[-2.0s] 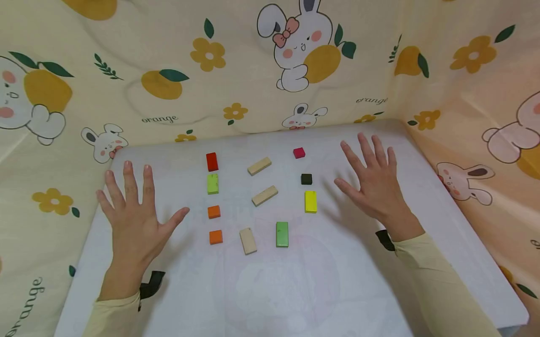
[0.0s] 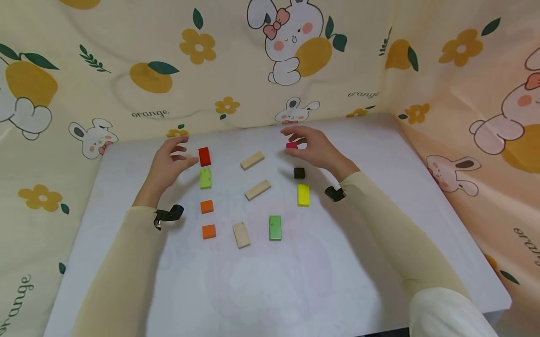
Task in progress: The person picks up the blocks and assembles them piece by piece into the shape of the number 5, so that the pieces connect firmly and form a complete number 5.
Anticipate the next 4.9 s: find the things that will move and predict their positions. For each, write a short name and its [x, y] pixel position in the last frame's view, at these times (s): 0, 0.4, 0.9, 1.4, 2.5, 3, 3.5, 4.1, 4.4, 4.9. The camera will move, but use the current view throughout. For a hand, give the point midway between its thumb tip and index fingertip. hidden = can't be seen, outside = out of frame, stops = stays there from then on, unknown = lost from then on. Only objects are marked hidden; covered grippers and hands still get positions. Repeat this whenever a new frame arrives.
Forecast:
red rectangular block: [204, 156] [204, 156] [204, 156] [204, 156] [204, 155] [204, 156] [207, 154] [230, 152] [236, 154] [239, 156]
long plain wooden block: [252, 160] [252, 160] [252, 160] [252, 160] [251, 160] [251, 160] [253, 157] [256, 150] stops
left hand: [198, 147] [200, 147] [205, 150] [210, 153] [212, 154] [212, 155] [215, 154] [238, 152] [244, 153] [247, 156]
right hand: [288, 143] [282, 145] [275, 148] [269, 151] [262, 157] [263, 158] [265, 156] [269, 149] stops

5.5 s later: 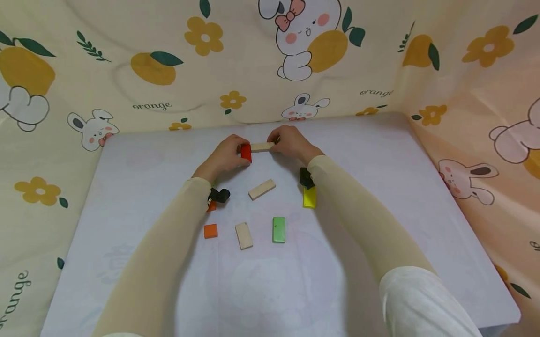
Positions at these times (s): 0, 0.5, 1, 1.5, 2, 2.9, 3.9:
small magenta block: [299, 145] [299, 145] [299, 145] [299, 145] [299, 145] [297, 144] [286, 141]
left hand: [254, 152] [255, 152] [255, 152] [258, 146] [270, 155] stops
right hand: [275, 146] [274, 146] [274, 147] [283, 133] [302, 137] [302, 145] [289, 142]

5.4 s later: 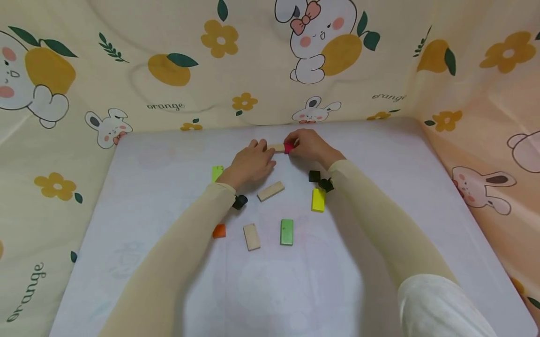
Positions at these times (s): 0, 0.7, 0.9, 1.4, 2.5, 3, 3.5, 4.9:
left hand: [279, 158] [279, 158] [279, 157] [281, 148] [226, 175] [226, 177] stops
right hand: [291, 149] [291, 149] [292, 148] [296, 141] [275, 147] [271, 152] stops

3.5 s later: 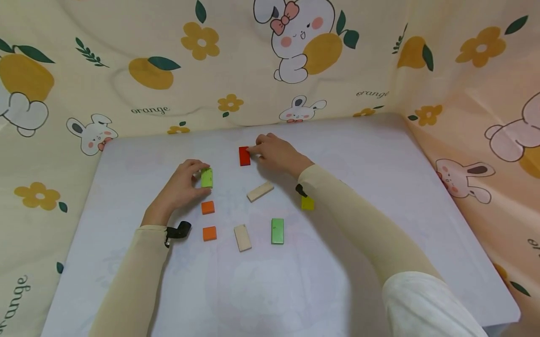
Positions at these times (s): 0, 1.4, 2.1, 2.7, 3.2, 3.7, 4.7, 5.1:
lime green rectangular block: [207, 178] [210, 177] [232, 174] [243, 173] stops
left hand: [214, 179] [218, 178] [241, 173] [251, 172] [253, 172] [254, 172] [254, 171] [251, 177]

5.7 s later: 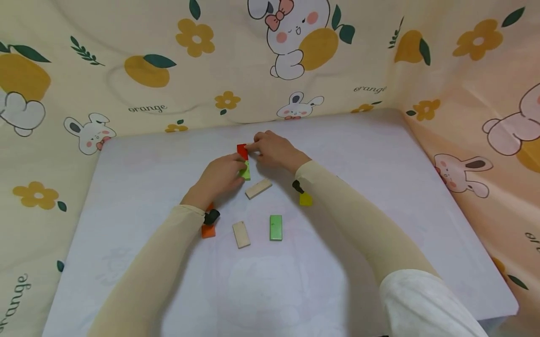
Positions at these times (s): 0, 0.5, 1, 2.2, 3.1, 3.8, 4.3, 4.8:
long plain wooden block: [258, 189] [258, 189] [258, 189] [261, 179] [261, 173] stops
right hand: [256, 153] [259, 149] [264, 171] [271, 178] [271, 172] stops

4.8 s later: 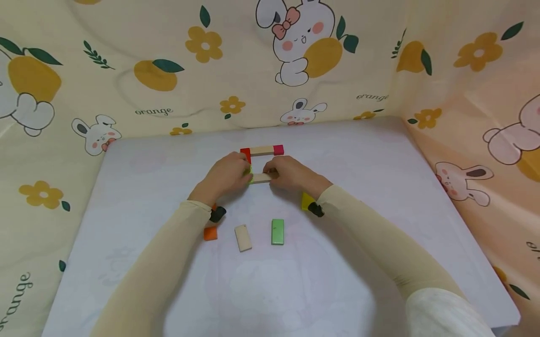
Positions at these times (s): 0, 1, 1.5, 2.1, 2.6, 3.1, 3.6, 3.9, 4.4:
small dark green block: hidden [303, 176] [303, 176] [302, 174] [296, 170] [288, 171] [284, 174] stops
left hand: [254, 177] [272, 190] stops
right hand: [272, 178] [306, 168] [306, 176] [306, 175] [299, 170] [292, 171] [287, 174] stops

